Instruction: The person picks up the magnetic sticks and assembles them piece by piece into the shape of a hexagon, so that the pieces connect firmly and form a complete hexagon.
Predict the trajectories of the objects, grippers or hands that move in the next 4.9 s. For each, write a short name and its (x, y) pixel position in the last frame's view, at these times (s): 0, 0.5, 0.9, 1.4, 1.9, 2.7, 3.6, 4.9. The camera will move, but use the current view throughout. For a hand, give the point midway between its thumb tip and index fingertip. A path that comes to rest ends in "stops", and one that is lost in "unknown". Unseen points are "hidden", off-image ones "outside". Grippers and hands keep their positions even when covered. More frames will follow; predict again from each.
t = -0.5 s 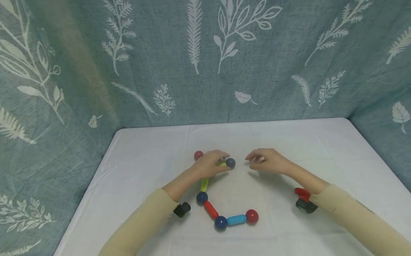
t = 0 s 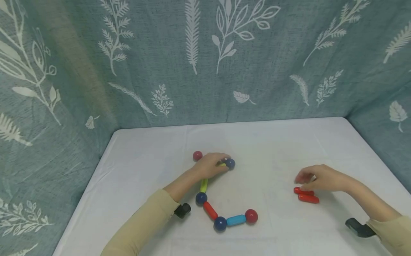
chain of magnetic sticks and balls: (203, 198) (203, 198) (201, 201) (200, 206) (199, 212) (194, 221) (194, 220) (197, 216)
red magnetic stick: (304, 191) (286, 182) (250, 167) (236, 166) (231, 169) (214, 168) (215, 168) (225, 166)
red magnetic ball: (197, 156) (197, 156) (197, 156) (197, 156) (197, 156) (197, 156) (225, 156) (235, 165)
left hand: (221, 162) (220, 163) (218, 164) (214, 165) (212, 167) (204, 170) (205, 169) (222, 165)
right hand: (285, 184) (272, 182) (238, 169) (224, 168) (222, 169) (201, 152) (215, 156) (239, 165)

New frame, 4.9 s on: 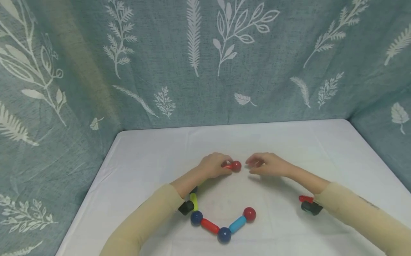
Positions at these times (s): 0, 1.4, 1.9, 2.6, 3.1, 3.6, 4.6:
chain of magnetic sticks and balls: (198, 217) (199, 216) (199, 216) (198, 204) (202, 186) (202, 186) (227, 187)
red magnetic stick: (226, 167) (229, 167) (230, 167) (229, 168) (243, 159) (244, 162) (244, 170)
red magnetic stick: (308, 200) (255, 173) (252, 172) (258, 172) (262, 172) (255, 181) (251, 191)
red magnetic ball: (236, 166) (239, 167) (240, 167) (243, 164) (255, 160) (255, 168) (253, 177)
left hand: (224, 166) (227, 166) (227, 167) (240, 220) (235, 212) (236, 209) (210, 172)
right hand: (240, 166) (240, 169) (237, 168) (230, 166) (244, 159) (245, 177) (239, 174)

